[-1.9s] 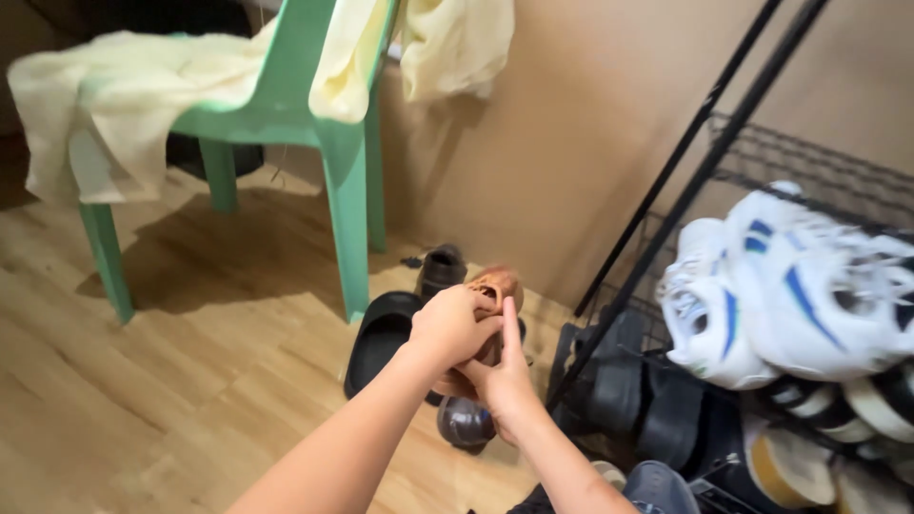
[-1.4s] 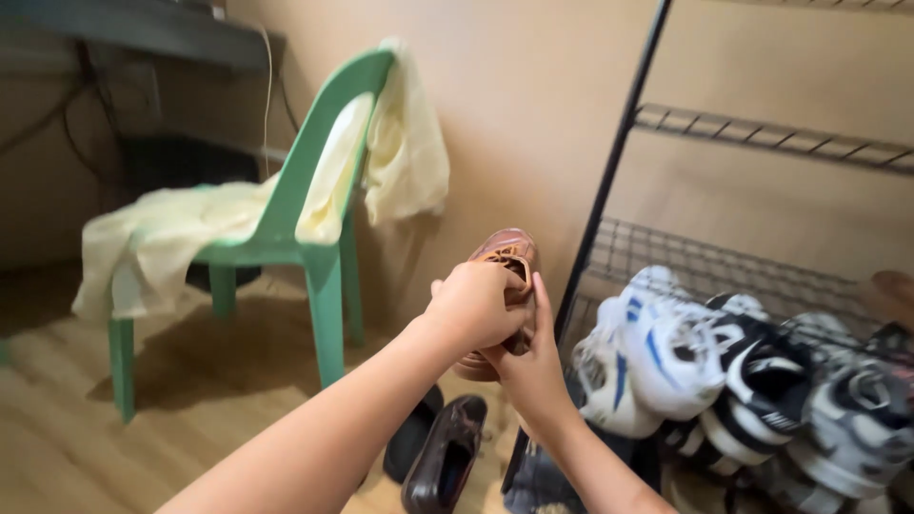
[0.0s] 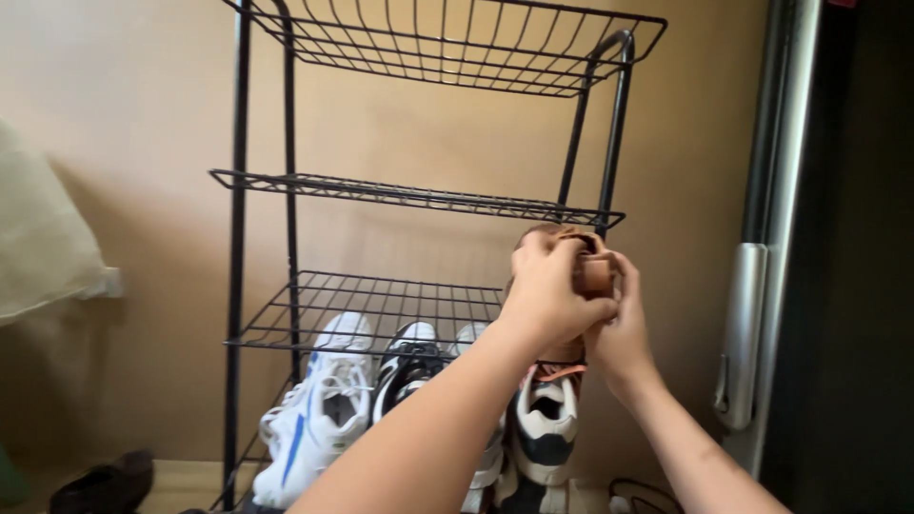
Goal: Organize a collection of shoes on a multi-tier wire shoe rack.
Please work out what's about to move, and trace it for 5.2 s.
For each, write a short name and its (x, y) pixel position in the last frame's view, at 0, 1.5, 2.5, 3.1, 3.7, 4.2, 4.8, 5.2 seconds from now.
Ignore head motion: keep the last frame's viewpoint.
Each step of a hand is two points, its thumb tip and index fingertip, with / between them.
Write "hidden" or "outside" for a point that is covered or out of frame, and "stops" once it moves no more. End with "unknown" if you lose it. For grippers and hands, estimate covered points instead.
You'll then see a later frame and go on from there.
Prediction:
tan leather lace-up shoe: (568, 264) (571, 289) (551, 308) (552, 306) (592, 289) stops
dark brown boat shoe: (103, 485) (103, 485) (103, 485) (103, 485) (103, 485) (112, 494) (123, 505) (135, 507)
left hand: (606, 307)/(579, 249) (591, 300)/(542, 276) (579, 305)/(533, 293) (582, 306)/(550, 299) (400, 309)/(383, 307) (147, 378)/(168, 375) outside/(90, 497) outside
right hand: (570, 300)/(604, 254) (595, 267)/(606, 258) (583, 281)/(595, 273) (571, 281)/(601, 281) (411, 303)/(441, 267) (158, 407)/(184, 368) outside/(77, 506) outside

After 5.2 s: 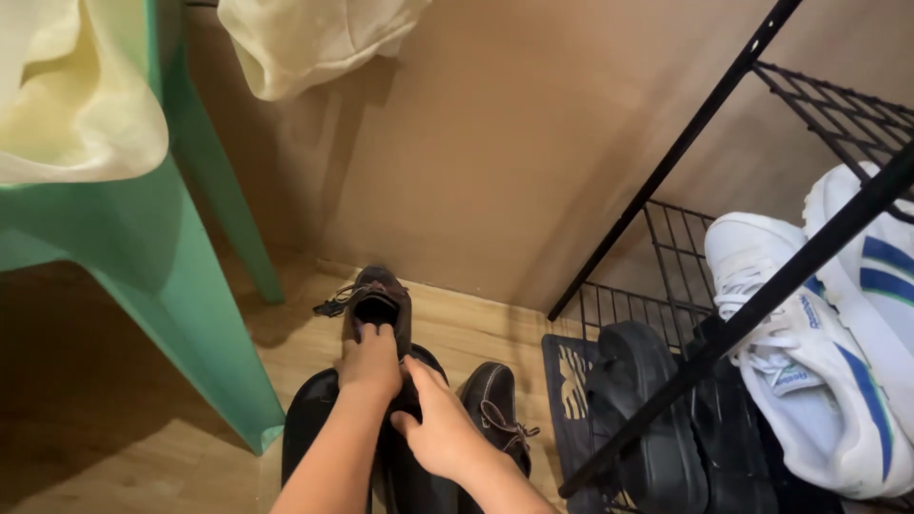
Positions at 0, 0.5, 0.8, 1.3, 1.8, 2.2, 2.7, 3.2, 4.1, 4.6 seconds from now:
dark brown boat shoe: (377, 314) (370, 337) (445, 308) outside hidden outside outside outside outside outside
left hand: (401, 368)/(387, 335) (409, 370)/(409, 342) (546, 462)/(544, 345) unknown
right hand: (396, 415)/(408, 353) (379, 456)/(415, 340) (468, 464)/(535, 290) unknown

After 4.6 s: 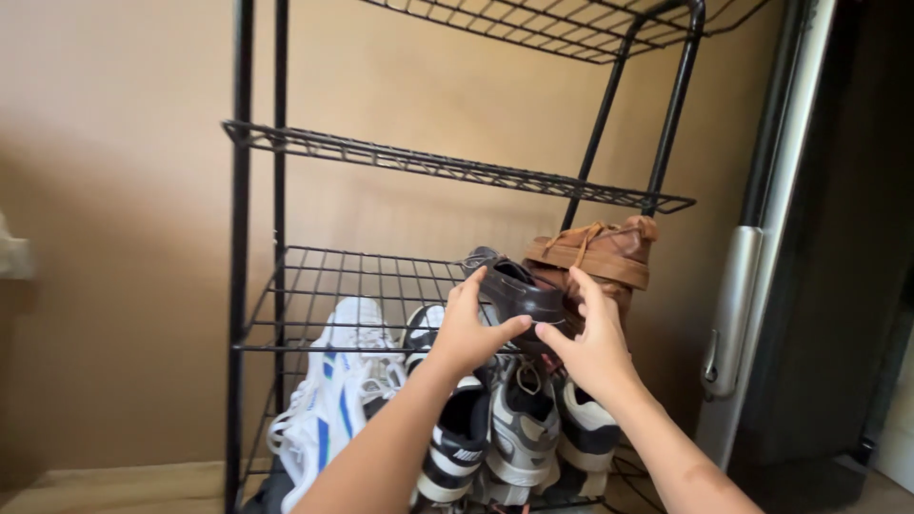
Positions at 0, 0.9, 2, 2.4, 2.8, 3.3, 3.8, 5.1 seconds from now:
dark brown boat shoe: (514, 293) (510, 320) stops
dark brown boat shoe: outside outside outside outside outside outside outside (571, 242)
left hand: (524, 325)/(478, 267) outside outside outside outside outside outside (571, 228)/(514, 251)
right hand: (537, 332)/(573, 269) outside outside outside outside outside outside (578, 267)/(617, 234)

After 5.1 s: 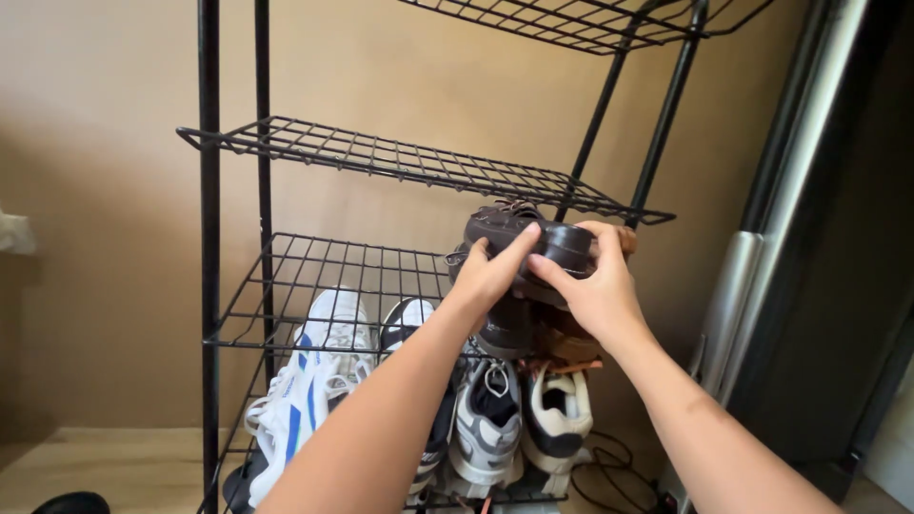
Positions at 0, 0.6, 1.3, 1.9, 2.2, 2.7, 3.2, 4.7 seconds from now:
dark brown boat shoe: (528, 243) (515, 248) (486, 252) (477, 249) stops
left hand: (531, 229)/(489, 243) (540, 268)/(490, 263) (452, 252)/(409, 237) (150, 399)/(113, 370) outside/(55, 501) outside outside outside
right hand: (534, 265)/(575, 235) (519, 266)/(557, 242) (464, 261)/(486, 209) (159, 432)/(176, 356) outside/(104, 487) outside outside outside

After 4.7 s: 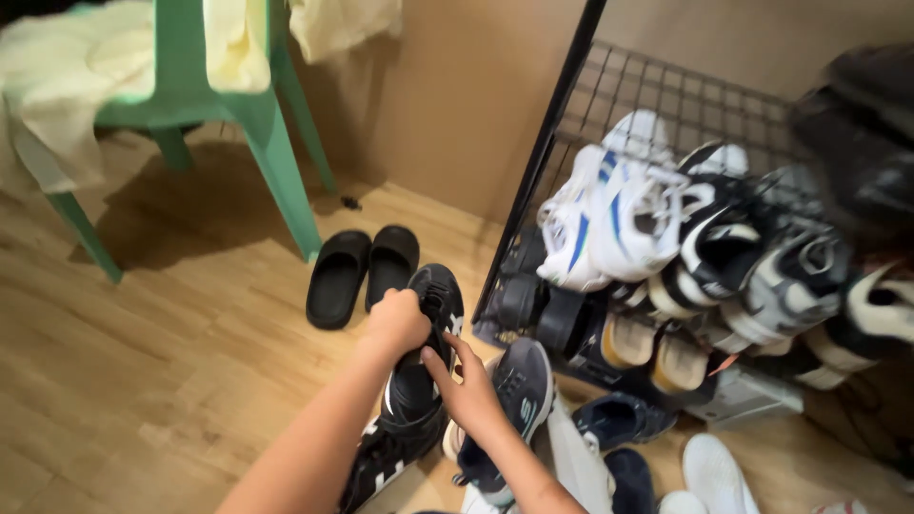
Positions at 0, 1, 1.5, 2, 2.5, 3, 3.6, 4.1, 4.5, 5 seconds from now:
black sneaker with white stripes: (424, 343) (825, 100) (832, 108) (814, 97) (804, 98) (762, 94) (752, 91) (763, 102) (767, 99) (744, 108)
left hand: (416, 318)/(410, 307) (717, 66)/(714, 47) (839, 144)/(759, 93) (814, 140)/(743, 106) (812, 138)/(755, 106) (786, 149)/(729, 101) (760, 159)/(726, 98) (767, 161)/(741, 105) (778, 167)/(729, 119) (661, 180)/(594, 146)
right hand: (426, 355)/(448, 334) (801, 215)/(839, 131) (800, 157)/(845, 123) (794, 150)/(845, 115) (793, 147)/(841, 128) (761, 179)/(805, 136) (750, 160)/(792, 118) (768, 165)/(809, 118) (784, 154)/(823, 117) (707, 210)/(751, 194)

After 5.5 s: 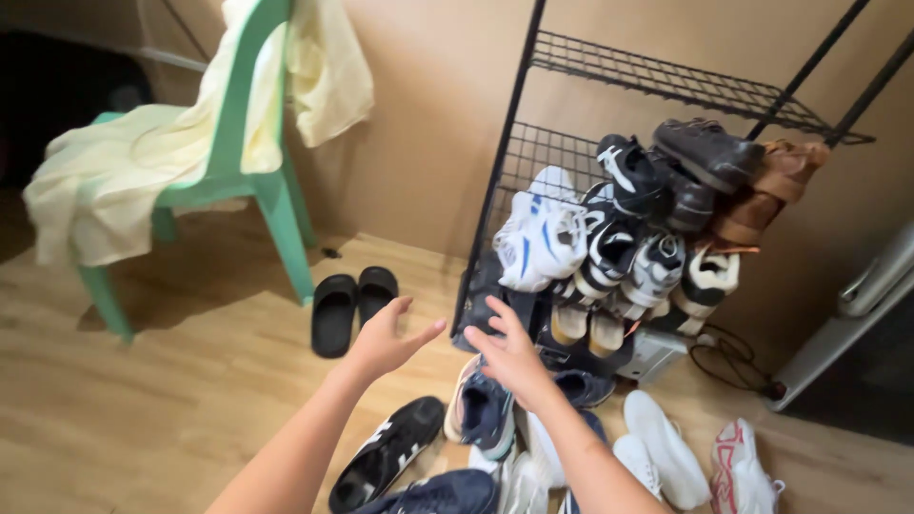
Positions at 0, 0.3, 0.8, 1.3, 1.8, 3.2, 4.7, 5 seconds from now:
black sneaker with white stripes: (386, 453) (386, 453) (386, 453) (386, 453) (394, 444) (411, 310) (669, 120) (656, 124)
left hand: (440, 328)/(405, 298) (375, 400)/(346, 363) (353, 439)/(329, 405) (367, 447)/(352, 421) (370, 462)/(365, 444) (388, 290)/(385, 300) (684, 130)/(635, 117) (670, 142)/(626, 125)
right hand: (471, 331)/(493, 300) (382, 406)/(403, 366) (343, 455)/(360, 420) (369, 458)/(384, 449) (373, 454)/(381, 460) (416, 340)/(431, 312) (673, 145)/(689, 137) (669, 140)/(680, 118)

